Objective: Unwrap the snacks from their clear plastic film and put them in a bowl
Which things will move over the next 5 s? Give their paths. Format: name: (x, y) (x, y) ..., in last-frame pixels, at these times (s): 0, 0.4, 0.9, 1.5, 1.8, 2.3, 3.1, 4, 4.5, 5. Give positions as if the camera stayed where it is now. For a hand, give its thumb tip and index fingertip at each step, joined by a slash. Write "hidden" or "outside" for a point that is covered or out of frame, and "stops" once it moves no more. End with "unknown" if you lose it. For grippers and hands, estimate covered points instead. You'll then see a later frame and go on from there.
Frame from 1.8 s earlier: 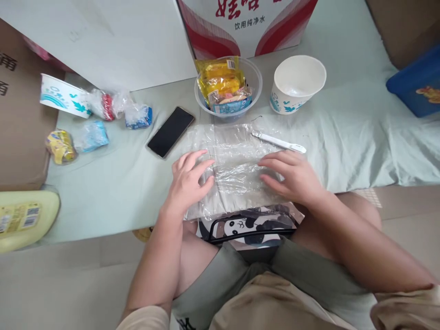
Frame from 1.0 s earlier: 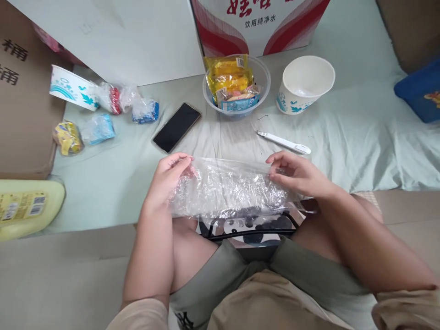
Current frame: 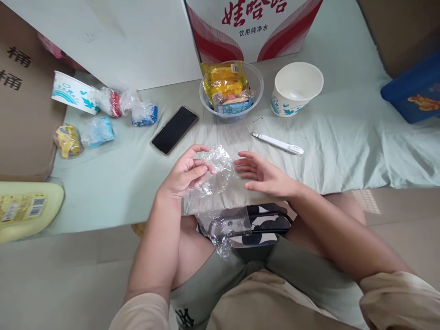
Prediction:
clear plastic film: (217, 194) (231, 173) (232, 170) (232, 177) (236, 178) (237, 170) (241, 163) (237, 170) (238, 158) (244, 175)
left hand: (209, 168)/(208, 152) (190, 141)/(212, 149) (214, 161)/(205, 149) (223, 166)/(221, 165) (220, 161)/(215, 162) (216, 161)/(218, 158) (227, 166)/(226, 160) (209, 159)/(214, 165) (222, 163)/(214, 147) (238, 184)/(235, 175)
right hand: (244, 188)/(236, 162) (243, 169)/(247, 169) (249, 162)/(242, 161) (254, 170)/(246, 172) (248, 160)/(249, 147) (255, 151)/(255, 137) (248, 162)/(250, 158) (262, 152)/(258, 162) (250, 160)/(254, 154) (245, 177)/(244, 160)

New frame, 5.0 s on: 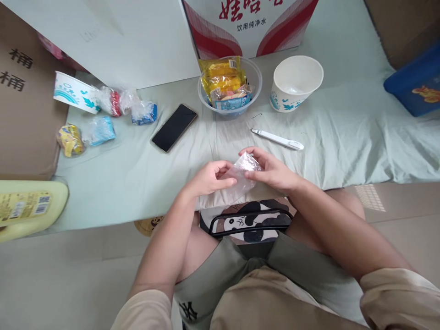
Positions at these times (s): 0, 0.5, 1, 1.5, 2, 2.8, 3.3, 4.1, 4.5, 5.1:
clear plastic film: (243, 171) (235, 156) (237, 165) (240, 170) (250, 158) hidden hidden hidden hidden hidden
blue snack packet: (144, 113) (144, 113) (144, 113) (144, 113) (144, 113) (144, 113) (144, 113) (136, 117) (250, 141) (222, 145)
clear plastic film: (142, 110) (142, 110) (142, 110) (142, 110) (142, 110) (142, 110) (142, 110) (135, 116) (253, 142) (226, 146)
left hand: (237, 180)/(235, 172) (237, 161)/(235, 156) (235, 165)/(234, 160) (234, 167)/(230, 163) (235, 165)/(230, 156) (229, 166)/(229, 169) (223, 171)/(223, 175) (219, 174)/(224, 176) (229, 169)/(231, 158) (226, 155)/(218, 140)
right hand: (244, 172)/(242, 156) (238, 168)/(235, 166) (240, 169)/(237, 164) (243, 166)/(244, 155) (258, 158)/(260, 159) (275, 94)/(282, 99) (200, 50)/(201, 53) (148, 129)/(130, 111) (241, 156)/(249, 133) (279, 141)/(278, 133)

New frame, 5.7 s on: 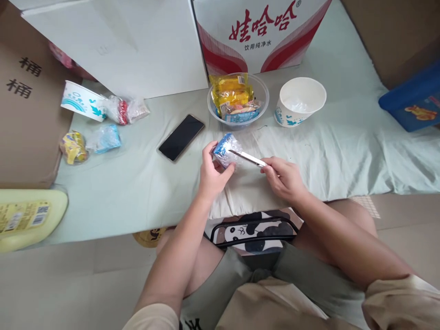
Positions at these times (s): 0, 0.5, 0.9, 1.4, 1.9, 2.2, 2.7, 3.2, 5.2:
blue snack packet: (227, 149) (206, 145) (242, 166) (248, 166) (249, 168) (250, 169) (246, 174) (248, 171) (260, 64)
clear plastic film: (229, 151) (210, 147) (244, 171) (239, 166) (236, 166) (234, 168) (224, 181) (236, 192) (232, 180)
white utility knife: (253, 159) (263, 155) (269, 151) stops
left hand: (236, 163)/(218, 144) (218, 156)/(195, 140) (231, 168)/(229, 151) (233, 165)/(231, 164) (214, 163)/(209, 147) (213, 166)/(217, 166) (213, 163)/(212, 158) (226, 166)/(225, 173) (212, 170)/(204, 165)
right hand: (264, 165)/(257, 168) (269, 159)/(265, 156) (275, 156)/(273, 147) (252, 174)/(250, 158) (281, 158)/(280, 153) (273, 165)/(265, 157) (261, 196)/(250, 189) (263, 180)/(258, 179) (250, 70)/(260, 64)

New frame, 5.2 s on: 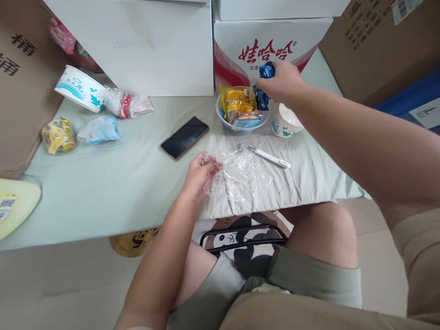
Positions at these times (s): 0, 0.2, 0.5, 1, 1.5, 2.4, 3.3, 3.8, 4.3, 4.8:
blue snack packet: (264, 82) (265, 88) (268, 96) (262, 96) stops
clear plastic film: (237, 178) (237, 177) (239, 177) (239, 178) (240, 178) (245, 190) (254, 163) (247, 175) (249, 180) (247, 176)
left hand: (218, 168)/(211, 162) (218, 169)/(212, 163) (220, 170)/(215, 164) (222, 169)/(217, 164) (222, 168)/(216, 163) (216, 164)/(213, 165) (216, 171)/(214, 172) (207, 159)/(206, 165) (220, 173)/(218, 177) (216, 168)/(213, 167)

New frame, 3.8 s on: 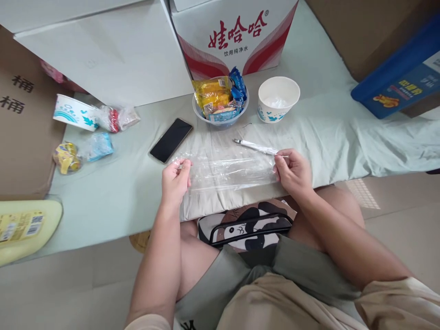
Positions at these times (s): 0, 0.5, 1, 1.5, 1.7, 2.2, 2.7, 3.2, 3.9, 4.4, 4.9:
clear plastic film: (230, 171) (236, 175) (235, 171) (237, 171) (238, 177) (236, 186) (233, 169) (236, 163) (233, 158) (233, 170) (231, 172)
left hand: (190, 161)/(191, 166) (205, 172)/(206, 175) (202, 168)/(201, 166) (198, 164)/(199, 152) (201, 166)/(206, 154) (210, 165)/(216, 155) (196, 144)/(209, 138) (229, 162)/(228, 153) (217, 157)/(217, 161) (208, 160)/(210, 160) (212, 161)/(212, 156)
right hand: (274, 156)/(273, 159) (272, 165)/(273, 154) (273, 165)/(272, 155) (272, 166)/(271, 150) (277, 177)/(264, 160) (235, 173)/(227, 157) (236, 157)/(237, 160) (243, 152)/(236, 152) (243, 155)/(240, 144) (246, 158)/(249, 163) (242, 156)/(242, 133)

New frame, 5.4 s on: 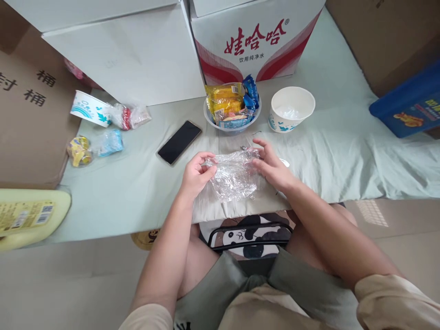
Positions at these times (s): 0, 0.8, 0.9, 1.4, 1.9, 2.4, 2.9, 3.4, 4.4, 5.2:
clear plastic film: (234, 174) (233, 160) (234, 160) (232, 165) (236, 170) (238, 167) (235, 159) (232, 179) (240, 168) (296, 93)
left hand: (219, 169)/(214, 158) (225, 166)/(222, 160) (226, 169)/(223, 160) (222, 173)/(223, 160) (220, 173)/(219, 166) (220, 172)/(218, 165) (224, 163)/(225, 165) (237, 177)/(237, 171) (241, 174)/(233, 170) (230, 170)/(231, 173)
right hand: (250, 161)/(251, 141) (243, 171)/(248, 170) (244, 168)/(248, 170) (247, 164)/(246, 170) (252, 159)/(248, 160) (251, 162)/(258, 154) (245, 176)/(245, 179) (235, 178)/(237, 174) (241, 173)/(248, 165) (299, 104)/(303, 106)

